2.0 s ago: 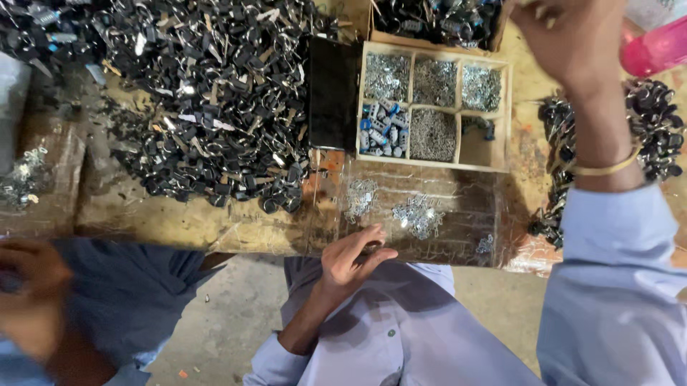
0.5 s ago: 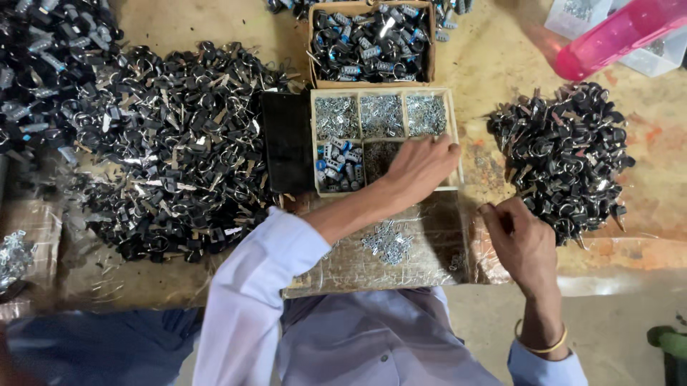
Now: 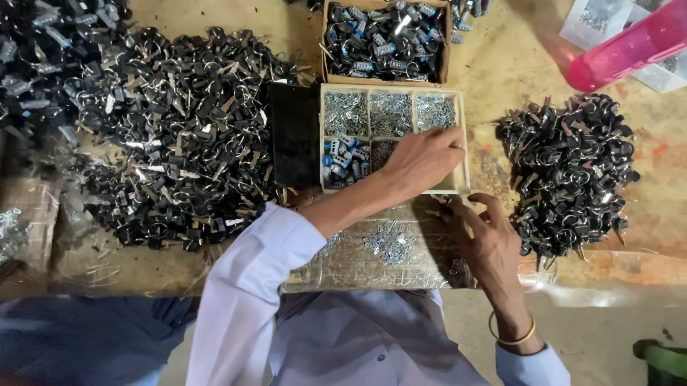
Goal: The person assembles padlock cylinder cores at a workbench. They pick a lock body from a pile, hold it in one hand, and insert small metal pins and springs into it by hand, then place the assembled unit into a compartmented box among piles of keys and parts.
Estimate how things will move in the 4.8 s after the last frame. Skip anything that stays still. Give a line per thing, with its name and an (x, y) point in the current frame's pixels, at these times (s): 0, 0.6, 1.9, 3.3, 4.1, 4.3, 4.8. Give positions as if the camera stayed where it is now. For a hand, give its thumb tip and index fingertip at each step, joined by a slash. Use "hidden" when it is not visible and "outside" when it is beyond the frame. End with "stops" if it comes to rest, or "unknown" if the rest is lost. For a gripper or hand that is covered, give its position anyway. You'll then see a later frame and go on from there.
silver lock cylinder core with blue cap: hidden (345, 139) (383, 171) (387, 175) (385, 182) (386, 184) (388, 177)
black-headed keys on a ring: (447, 205) (433, 218) (433, 218) hidden hidden hidden hidden
left hand: (445, 155)/(449, 163) (336, 134)/(344, 134) (381, 180)/(380, 164) (387, 184)/(383, 172) (388, 188)/(383, 175) (387, 188)/(383, 175) (379, 183)/(381, 169)
right hand: (449, 220)/(453, 202) (385, 174)/(385, 158) (404, 164)/(405, 155) (402, 176)/(398, 167) (397, 186)/(393, 178) (393, 185)/(386, 178) (402, 180)/(402, 166)

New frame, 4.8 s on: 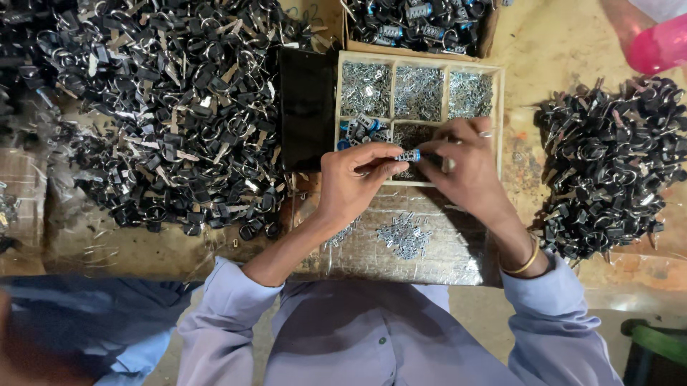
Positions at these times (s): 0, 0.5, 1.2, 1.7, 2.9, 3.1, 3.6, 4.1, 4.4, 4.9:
left hand: (397, 163)/(401, 147) (397, 167)/(399, 151) (400, 168)/(397, 156) (400, 169)/(397, 158) (403, 171)/(399, 161) (404, 171)/(400, 162) (406, 173)/(402, 162) stops
right hand: (421, 159)/(423, 144) (417, 157)/(415, 149) (416, 161)/(408, 150) (416, 162)/(409, 151) (416, 164)/(411, 156) (417, 163)/(410, 154) (420, 161)/(414, 153) (423, 163)/(418, 155) (423, 165)/(417, 157) (428, 158)/(423, 147)

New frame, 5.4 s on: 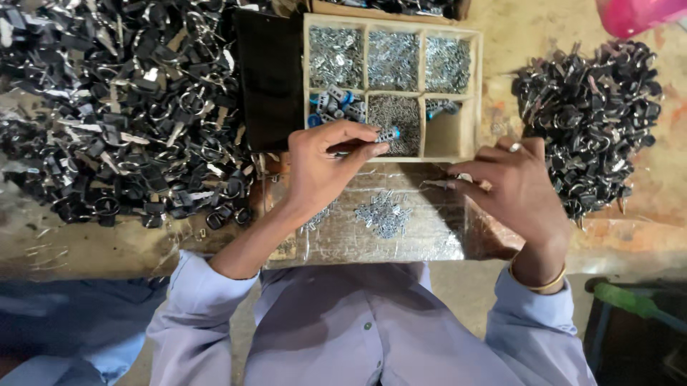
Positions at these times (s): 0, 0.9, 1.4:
silver lock cylinder core with blue cap: (388, 134) (357, 269) (354, 258)
left hand: (380, 145)/(375, 135) (352, 278)/(346, 262) (351, 268)/(343, 254)
right hand: (454, 187)/(457, 172) (425, 262)/(442, 245) (433, 272)/(431, 268)

